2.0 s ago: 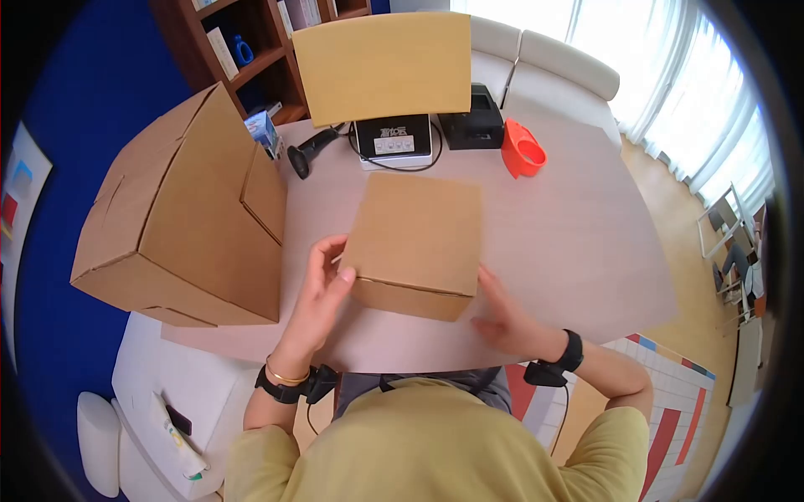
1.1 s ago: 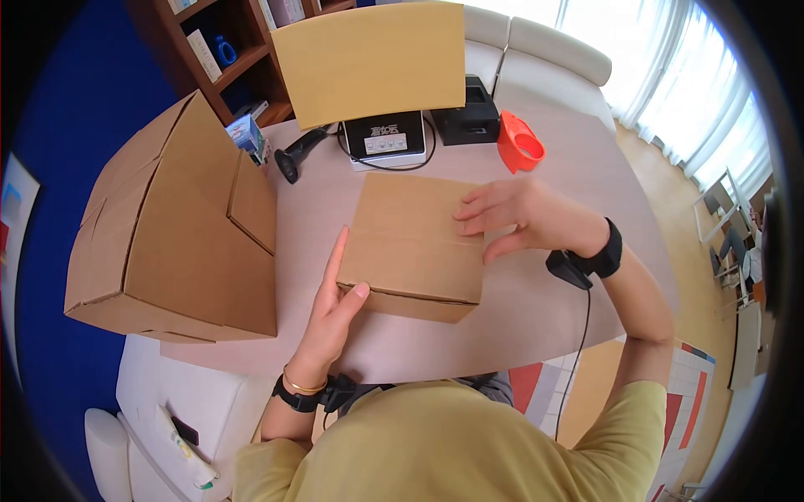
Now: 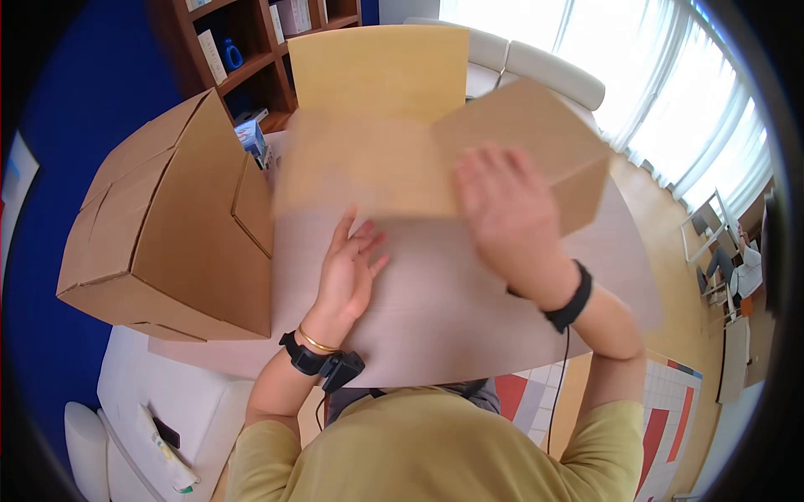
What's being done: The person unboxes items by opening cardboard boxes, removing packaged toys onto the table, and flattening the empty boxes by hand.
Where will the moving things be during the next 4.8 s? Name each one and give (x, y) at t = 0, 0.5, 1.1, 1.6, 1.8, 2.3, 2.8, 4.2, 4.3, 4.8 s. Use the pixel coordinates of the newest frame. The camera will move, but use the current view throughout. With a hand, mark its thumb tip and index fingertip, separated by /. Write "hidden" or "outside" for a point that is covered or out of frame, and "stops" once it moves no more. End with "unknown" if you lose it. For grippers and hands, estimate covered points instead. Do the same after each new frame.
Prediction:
small brown cardboard box: (515, 163) (391, 157) (520, 220) (493, 271) (517, 285) (563, 354) (585, 353) (593, 175) (589, 174) (567, 197)
small brown cardboard box: (178, 257) (178, 257) (178, 257) (178, 257) (178, 257) (178, 257) (178, 257) (178, 257) (178, 257) (162, 250)
pink toy in clear bag: (424, 255) (430, 223) stops
left hand: (366, 237)/(357, 210) (389, 260)/(380, 244) (405, 235)/(392, 200) (408, 269)/(391, 231) (410, 298)/(383, 239) (433, 350)/(478, 333) (490, 359)/(536, 351) (323, 317)/(333, 283) (313, 322)/(321, 288) (129, 252)/(93, 220)
right hand: (481, 200)/(471, 169) (467, 176)/(461, 152) (563, 219)/(531, 211) (527, 230)/(491, 228) (548, 243)/(512, 235) (609, 298)/(576, 278) unknown

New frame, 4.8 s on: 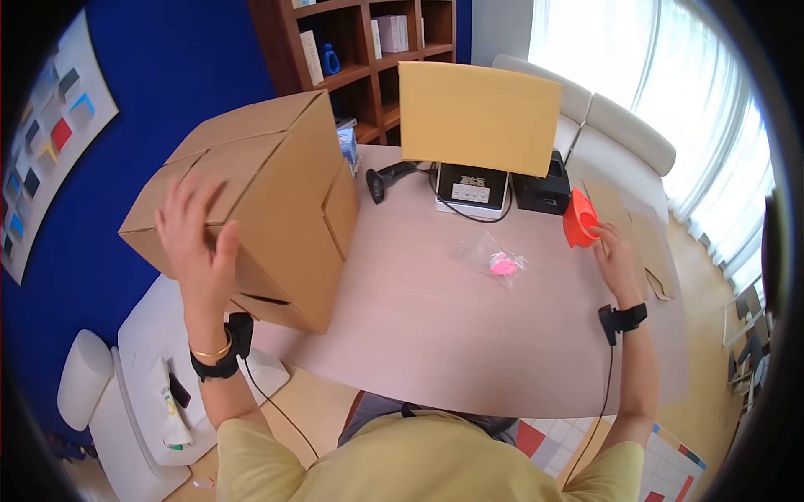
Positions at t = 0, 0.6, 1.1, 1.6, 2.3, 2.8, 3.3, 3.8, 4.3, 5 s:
small brown cardboard box: (251, 226) (371, 284) (464, 315) (460, 318) (533, 299) (570, 212) (570, 295) (496, 326) (537, 335) (590, 409)
bagged Mickey Mouse and red figures: hidden hidden hidden hidden (541, 300) (505, 276) stops
left hand: (228, 217)/(195, 178) (416, 389)/(425, 374) (415, 361)/(405, 316) (410, 340)/(382, 276) (398, 316)/(383, 271) (401, 299)/(395, 256) (455, 308)/(454, 262) (458, 332)/(471, 307) (496, 324)/(507, 294) (492, 377)/(540, 380)
right hand: (596, 247)/(594, 229) (453, 262)/(423, 253) (532, 286)/(531, 253) (520, 304)/(517, 277) (610, 263)/(607, 266) (517, 225)/(518, 222) (669, 258)/(641, 255) unknown

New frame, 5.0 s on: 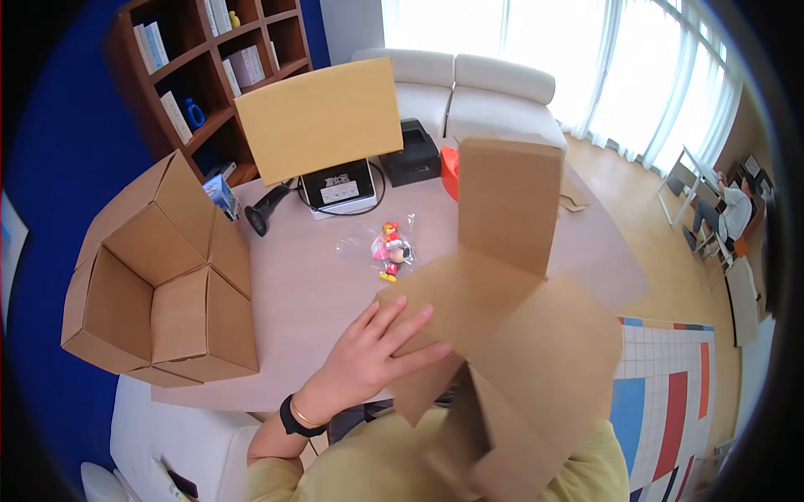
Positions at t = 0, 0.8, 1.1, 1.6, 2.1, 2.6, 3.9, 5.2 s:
small brown cardboard box: (521, 345) (511, 262) (437, 269) (435, 256) (595, 139) (522, 174) (501, 173) (501, 173)
small brown cardboard box: (201, 324) (201, 324) (201, 324) (201, 324) (201, 324) (201, 324) (203, 325) (413, 316)
left hand: (399, 353)/(442, 339) (406, 304)/(385, 240) (327, 284)/(328, 256) (347, 284)/(344, 257) (348, 305)/(341, 266) (315, 319)/(306, 285) (234, 351)/(189, 324) (363, 389)/(332, 315)
right hand: (596, 300)/(571, 289) (608, 320)/(605, 287) (573, 279)/(533, 262) (499, 344)/(498, 297) (635, 148)/(641, 123) (544, 202)/(546, 194) (489, 188)/(481, 173) (456, 327)/(458, 282)

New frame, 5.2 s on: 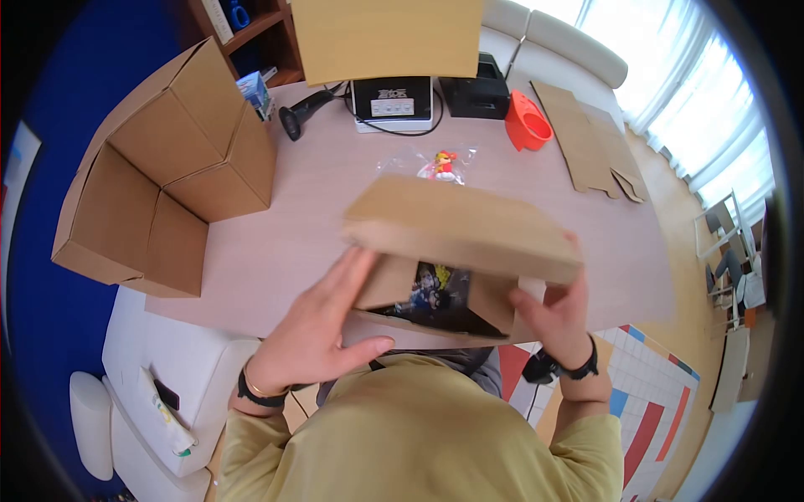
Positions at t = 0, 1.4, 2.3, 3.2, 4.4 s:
small brown cardboard box: (452, 264) (516, 80) (449, 256) (590, 326) (585, 278)
bagged yellow and blue toys: (433, 289) (477, 161) stops
left hand: (386, 345)/(367, 247) (352, 299)/(346, 241) (396, 291)/(423, 229) (447, 331)/(482, 272) (486, 320)/(542, 304)
right hand: (509, 295)/(523, 242) (451, 76)/(453, 78) (497, 145)/(471, 140) (574, 230)/(536, 209) (661, 392)/(623, 315)

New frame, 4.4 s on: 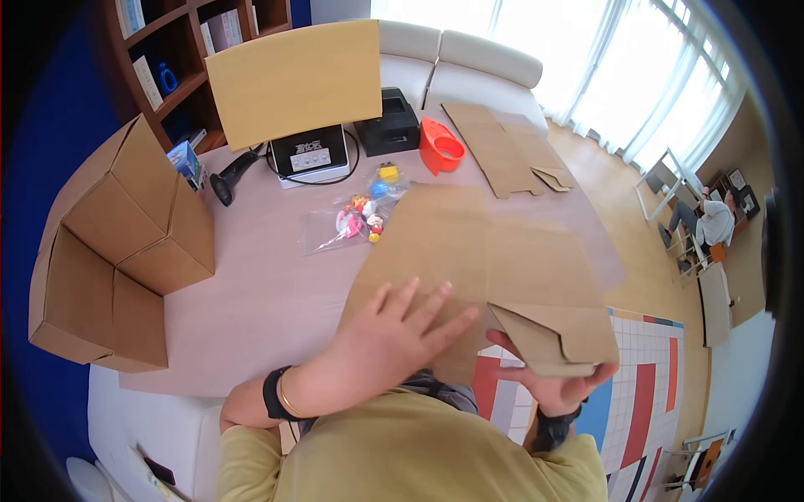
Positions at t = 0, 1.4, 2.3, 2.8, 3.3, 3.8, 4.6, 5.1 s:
small brown cardboard box: (490, 282) (506, 154) (508, 139) (474, 151) stops
small brown cardboard box: (123, 191) (123, 191) (123, 191) (130, 193) (154, 206) (274, 283) (352, 300) (424, 149)
bagged blue and green toys: hidden hidden hidden hidden hidden hidden (320, 331) (322, 291)
left hand: (421, 340)/(468, 314) (310, 316)/(311, 276) (300, 318)/(304, 283) (88, 183)/(70, 166) (114, 229)/(74, 208) (211, 355)/(177, 320) (237, 327)/(217, 278) (273, 333)/(258, 287)
right hand: (614, 360)/(550, 303) (552, 164)/(569, 155) (489, 182)/(495, 163) (439, 171)/(429, 151) (184, 248)/(198, 159) (318, 374)/(310, 272) (386, 235)/(375, 241) (349, 170)/(347, 170)

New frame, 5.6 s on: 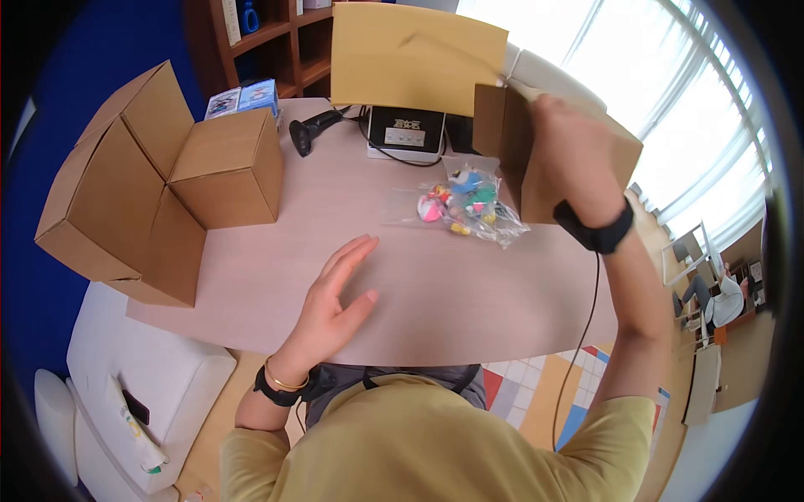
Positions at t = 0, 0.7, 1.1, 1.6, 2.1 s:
small brown cardboard box: (565, 157) (457, 267) (565, 273) (505, 272) (540, 323)
left hand: (368, 295)/(373, 243) (424, 300)/(429, 262) (444, 337)/(481, 277) (436, 307)/(445, 256) (412, 307)/(441, 291)
right hand: (542, 115)/(546, 117) (585, 207)/(549, 205) (623, 248)/(593, 238) (599, 291)/(574, 277) (582, 330)/(568, 302)

